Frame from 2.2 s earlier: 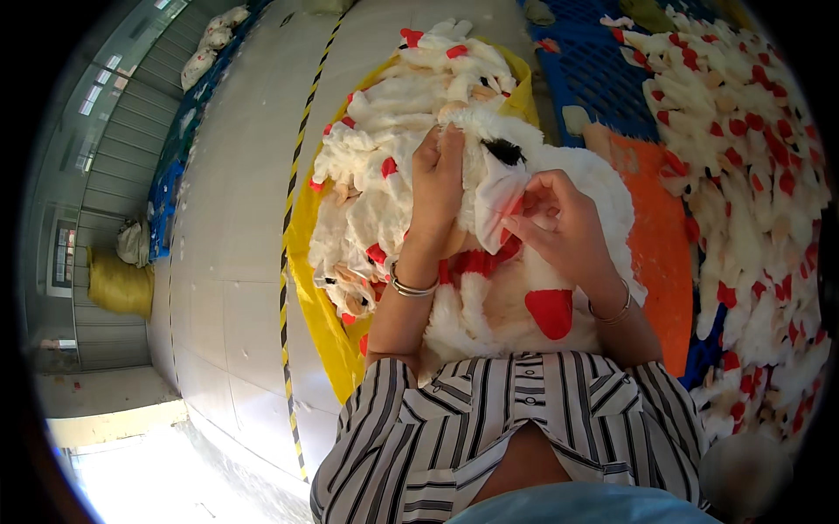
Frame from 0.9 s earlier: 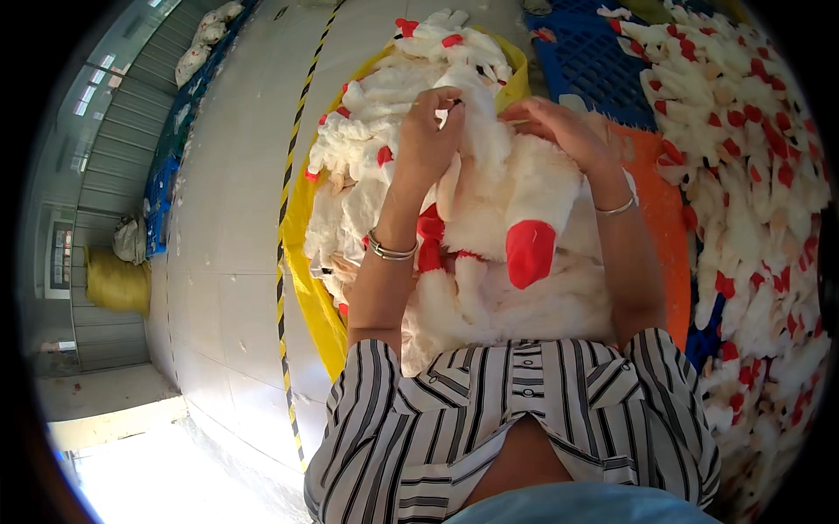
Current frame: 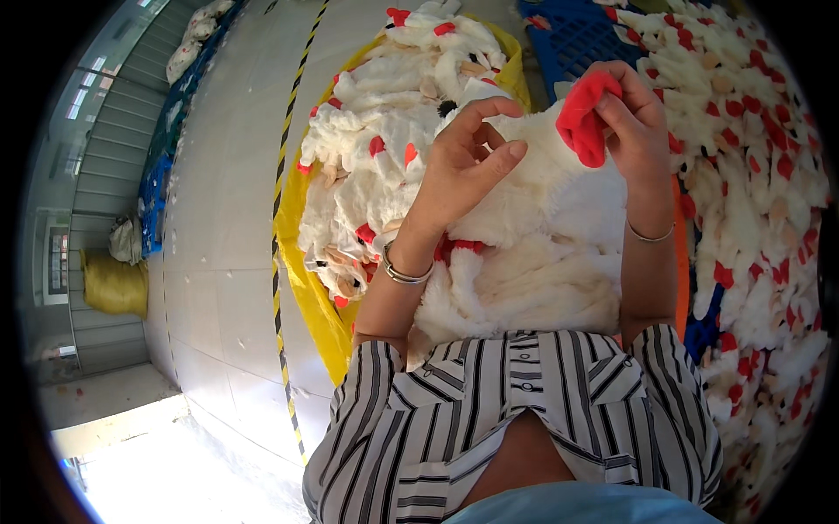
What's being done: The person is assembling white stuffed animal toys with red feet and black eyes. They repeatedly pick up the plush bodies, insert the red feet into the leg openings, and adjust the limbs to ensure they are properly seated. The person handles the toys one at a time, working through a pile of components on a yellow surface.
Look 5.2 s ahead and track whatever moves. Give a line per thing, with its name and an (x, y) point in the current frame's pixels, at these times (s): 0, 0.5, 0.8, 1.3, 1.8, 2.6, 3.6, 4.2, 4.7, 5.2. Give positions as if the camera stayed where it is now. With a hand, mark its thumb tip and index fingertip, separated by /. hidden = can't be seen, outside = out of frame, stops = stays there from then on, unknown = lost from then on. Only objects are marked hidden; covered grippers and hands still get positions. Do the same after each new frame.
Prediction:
white plush lamb skin with red feet: (544, 170) (543, 173) (545, 179) (546, 203) (554, 191) (537, 168) (516, 176) (512, 172) (519, 155) (502, 168)
left hand: (518, 140)/(519, 121) (528, 99)/(532, 102) (554, 126)/(553, 111) (568, 167)/(566, 160) (553, 150)/(536, 153) (483, 109)/(498, 103) (495, 230)/(488, 188) (506, 242)/(501, 212) (404, 200)/(413, 196) (199, 186)/(220, 166)
right hand: (598, 89)/(584, 79) (568, 113)/(574, 101) (561, 114)/(570, 117) (573, 120)/(581, 115) (574, 141)/(573, 143) (593, 137)/(592, 107) (570, 262)/(540, 190) (592, 157)/(576, 142) (668, 118)/(665, 121) unknown

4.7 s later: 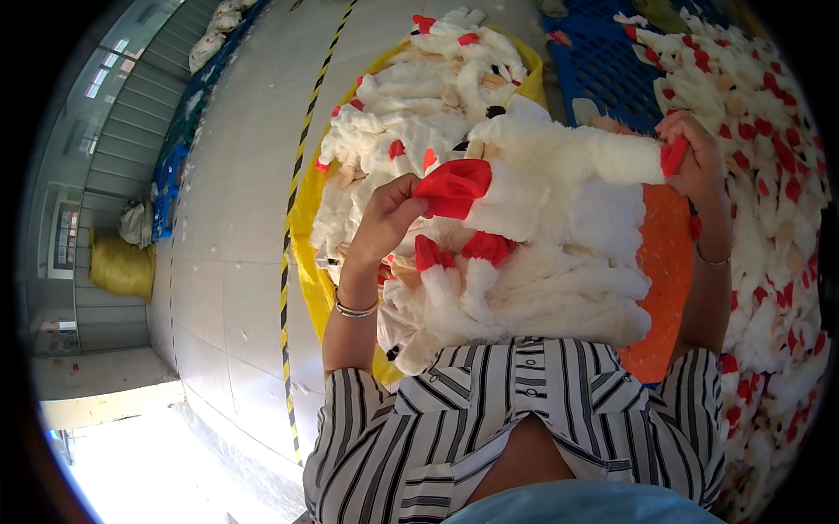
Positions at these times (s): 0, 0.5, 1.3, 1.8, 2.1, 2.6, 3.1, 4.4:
white plush lamb skin with red feet: (537, 168) (528, 176) (516, 203) (513, 213) (516, 206) (521, 222) (509, 175) hidden
left hand: (424, 203)/(433, 201) (229, 171)/(253, 154) (437, 121)/(442, 116) (457, 164)/(450, 153) (489, 160)/(486, 141) (490, 158)/(498, 145) (333, 105)/(341, 92) (400, 87)/(421, 76)

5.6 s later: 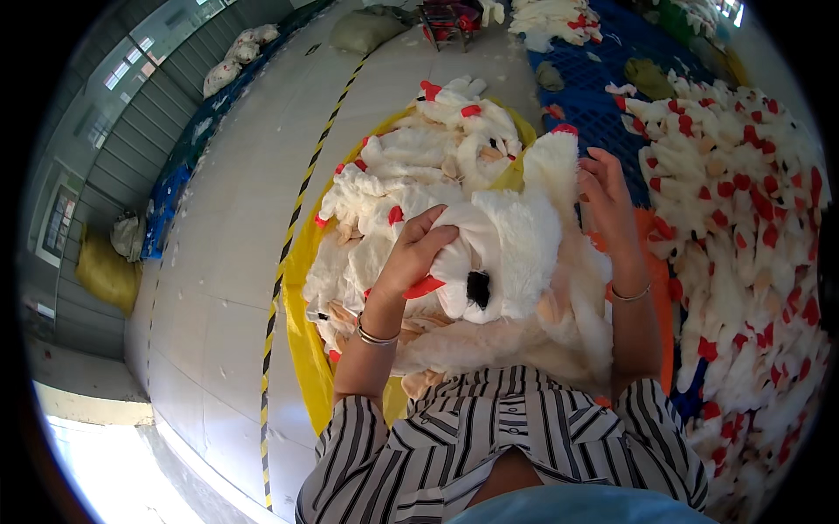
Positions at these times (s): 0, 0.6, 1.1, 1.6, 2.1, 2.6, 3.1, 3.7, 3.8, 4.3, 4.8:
white plush lamb skin with red feet: (511, 249) (539, 222) (535, 237) (518, 252) (519, 209) (505, 273) (518, 277) (524, 284) (521, 279) (509, 279) (515, 261)
left hand: (454, 234)/(468, 221) (516, 239)/(516, 200) (540, 267)/(536, 217) (449, 225)/(457, 206) (492, 261)/(518, 220) (424, 276)/(429, 210) (466, 292)/(453, 224) (446, 299)/(451, 282) (362, 290)/(369, 296) (465, 228)/(442, 173) (505, 196)/(491, 193)
right hand: (580, 173)/(582, 156) (554, 190)/(550, 174) (561, 179)/(558, 163) (601, 206)/(592, 197) (496, 272)/(499, 223) (557, 104)/(534, 100) (593, 151)/(577, 147) (599, 152)/(578, 155) (626, 156)/(605, 157) (583, 129)/(569, 121) (517, 261)/(529, 280)

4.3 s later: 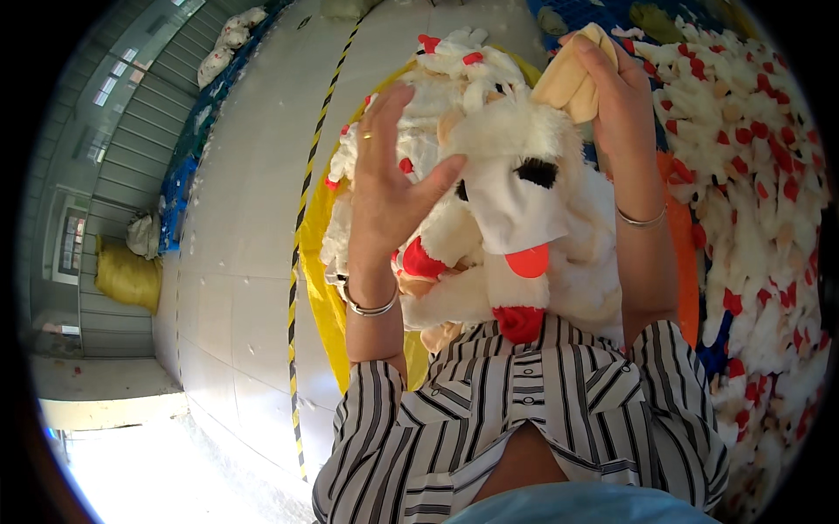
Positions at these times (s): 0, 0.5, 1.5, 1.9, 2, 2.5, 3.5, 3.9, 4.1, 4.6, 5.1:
white plush lamb skin with red feet: (518, 216) (524, 197) (531, 200) (547, 199) (551, 204) (537, 176) (517, 216) (500, 221) (512, 207) hidden hidden
white plush lamb skin with red feet: hidden hidden (537, 275) (537, 275) (537, 275) (537, 275) (537, 275) (537, 275) (537, 275) (537, 275) (578, 136)
left hand: (462, 161)/(429, 105) (507, 128)/(492, 126) (417, 232)/(420, 217) (419, 220)/(420, 204) (392, 203)/(396, 184) (224, 144)/(243, 98) (407, 205)/(431, 199) (533, 361)/(524, 346) (545, 333)/(544, 317) (542, 277)/(543, 279) (538, 273)/(539, 277)
right hand: (582, 45)/(566, 41) (526, 196)/(542, 217) (609, 238)/(610, 213) (691, 200)/(687, 182) (724, 192)/(717, 174) (673, 38)/(678, 36) (622, 197)/(606, 204) (544, 211)/(536, 219) (592, 161)/(583, 164) (589, 157)/(584, 138) (633, 135)/(625, 129)

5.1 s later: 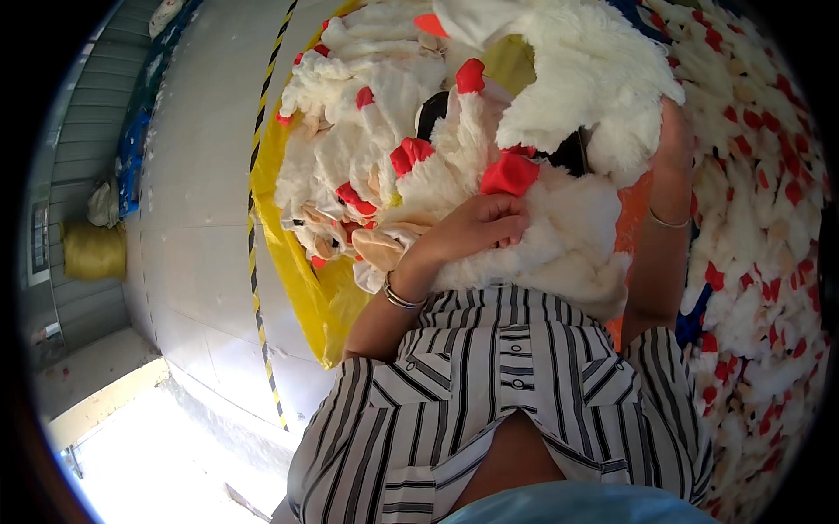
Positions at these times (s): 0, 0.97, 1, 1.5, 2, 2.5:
white plush lamb skin with red feet: (590, 79) (555, 130) (558, 129) (610, 205) (517, 180) (511, 209)
left hand: (527, 226)/(526, 230) (512, 100)/(508, 65) (511, 97)/(507, 62) (526, 259)/(561, 226) (300, 89)/(325, 66) (410, 149)/(382, 89)
right hand: (651, 92)/(641, 82) (648, 90)/(633, 64) (655, 91)/(639, 62) (594, 117)/(573, 85) (620, 41)/(620, 19) (604, 41)/(602, 58)

